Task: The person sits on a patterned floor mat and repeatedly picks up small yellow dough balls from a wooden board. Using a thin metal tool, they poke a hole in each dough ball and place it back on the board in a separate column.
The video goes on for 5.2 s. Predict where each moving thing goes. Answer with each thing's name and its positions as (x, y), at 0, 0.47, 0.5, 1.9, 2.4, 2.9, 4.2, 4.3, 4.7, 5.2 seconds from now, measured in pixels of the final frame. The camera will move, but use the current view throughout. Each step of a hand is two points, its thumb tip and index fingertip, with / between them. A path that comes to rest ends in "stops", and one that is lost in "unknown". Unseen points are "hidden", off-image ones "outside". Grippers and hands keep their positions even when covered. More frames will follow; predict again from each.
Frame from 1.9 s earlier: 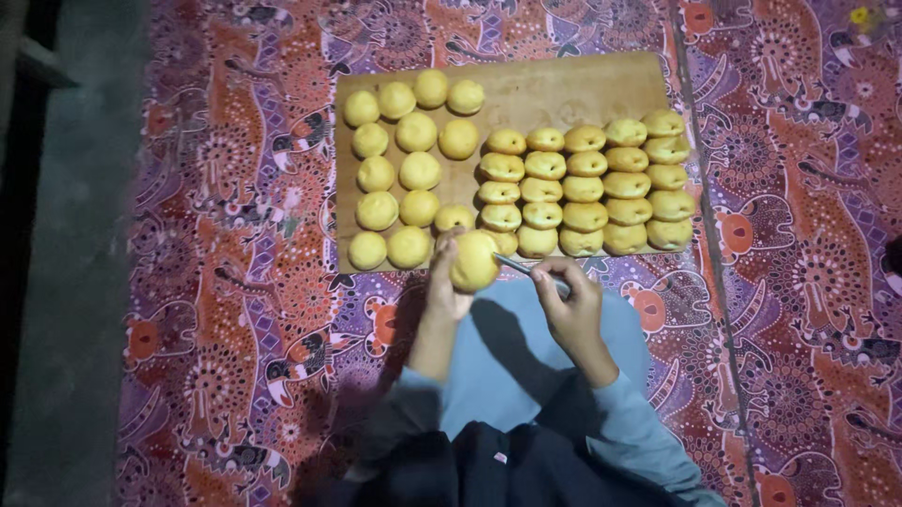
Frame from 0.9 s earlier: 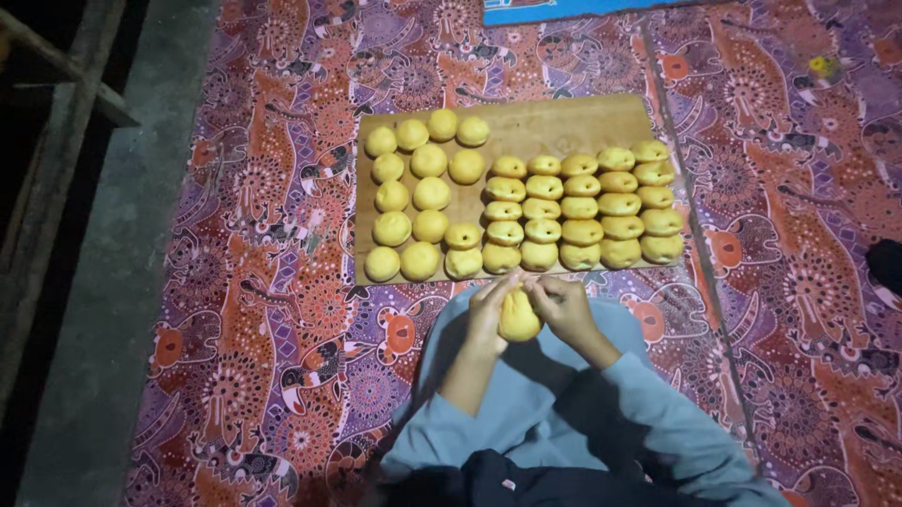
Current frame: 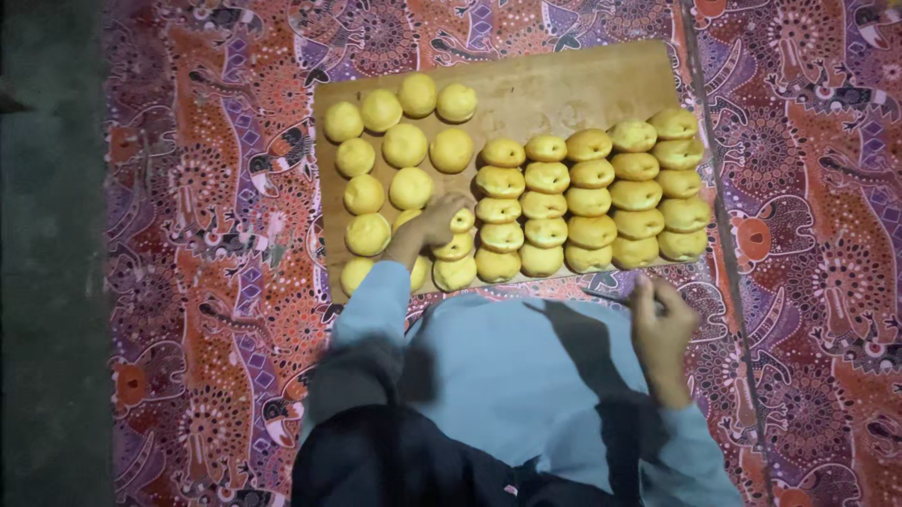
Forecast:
thin metal tool: (615, 299) (647, 297) (645, 297) hidden hidden (604, 299) (573, 337) (556, 347) (535, 414) (552, 413)
yellow dough ball: (451, 149) (447, 139) (449, 141) (529, 353) (519, 343) (461, 216) (446, 195) stops
yellow dough ball: (455, 101) (455, 101) (455, 101) (455, 101) (455, 101) (455, 101) (477, 175) (471, 235) (471, 354) (503, 415)
left hand: (451, 229)/(472, 205) (451, 146)/(426, 122) (455, 149)/(428, 121) (508, 334)/(515, 314) (506, 327)/(511, 304) (453, 245)/(478, 203) (473, 169)/(457, 150) (457, 222)/(456, 206) (438, 354)/(454, 327) (500, 398)/(509, 376)
right hand: (644, 278)/(638, 291) (679, 281)/(667, 297) (673, 279)/(661, 295) (558, 345)/(562, 350) (531, 328)/(537, 334) (635, 283)/(632, 293) (585, 334)/(588, 332) (568, 350)/(572, 341) (552, 418)/(558, 416) (534, 402)/(532, 408)

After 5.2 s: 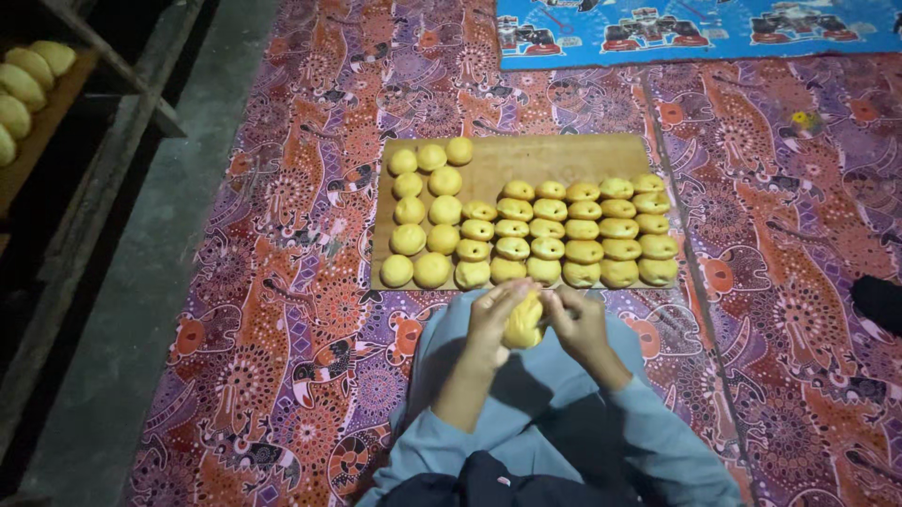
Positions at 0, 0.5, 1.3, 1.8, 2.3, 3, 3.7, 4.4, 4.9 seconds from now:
thin metal tool: (561, 307) (585, 287) (615, 261) (609, 297) (510, 308) hidden hidden (602, 298) (515, 294)
yellow dough ball: (523, 320) (525, 307) (492, 189) stops
yellow dough ball: (433, 269) (433, 269) (434, 263) (435, 260) (458, 297) (481, 313) (467, 294) (433, 276) (433, 276)
yellow dough ball: (443, 238) (443, 238) (443, 238) (443, 238) (443, 238) (443, 238) (443, 238) (450, 237) (456, 278)
left hand: (522, 290)/(529, 283) (510, 284)/(519, 278) (493, 190)/(503, 177) (443, 271)/(418, 251) (435, 287)/(446, 277) (468, 288)/(474, 279) (482, 306)/(469, 268) (458, 240)/(440, 219) (435, 261)/(446, 256)
right hand: (548, 296)/(546, 306) (538, 278)/(541, 287) (634, 244)/(630, 258) (637, 284)/(625, 298) (519, 311)/(524, 310) (495, 291)/(504, 300) (473, 268)/(482, 275) (623, 284)/(618, 302) (525, 294)/(528, 295)

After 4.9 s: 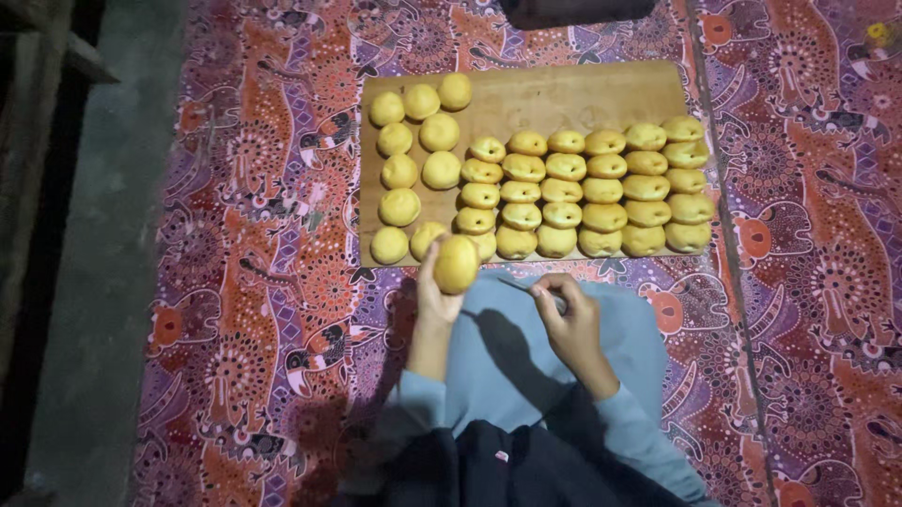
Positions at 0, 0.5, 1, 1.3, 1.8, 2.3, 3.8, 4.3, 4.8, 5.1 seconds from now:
thin metal tool: (524, 289) (544, 340) (543, 350) (543, 355) (568, 317) (590, 285) (560, 394) (542, 343) (554, 290) (561, 259)
yellow dough ball: (455, 263) (508, 341) (517, 355) (508, 367) (503, 322) (440, 224) (432, 225) stops
yellow dough ball: (441, 169) (441, 169) (441, 169) (441, 169) (441, 169) (441, 169) (524, 384) (515, 358) (492, 294) (432, 202)
left hand: (432, 245)/(443, 236) (507, 317)/(509, 304) (503, 336)/(506, 327) (500, 336)/(505, 327) (517, 352)/(508, 301) (445, 228)/(456, 208) (532, 356)/(540, 347) (504, 323)/(510, 319) (504, 322)/(501, 274) (432, 211)/(443, 187)
right hand: (537, 289)/(539, 289) (546, 332)/(553, 343) (544, 346)/(547, 360) (522, 344)/(532, 359) (520, 302)/(528, 312) (611, 266)/(607, 280) (562, 374)/(567, 387) (520, 334)/(529, 350) (514, 266)/(524, 277) (584, 234)/(584, 257)

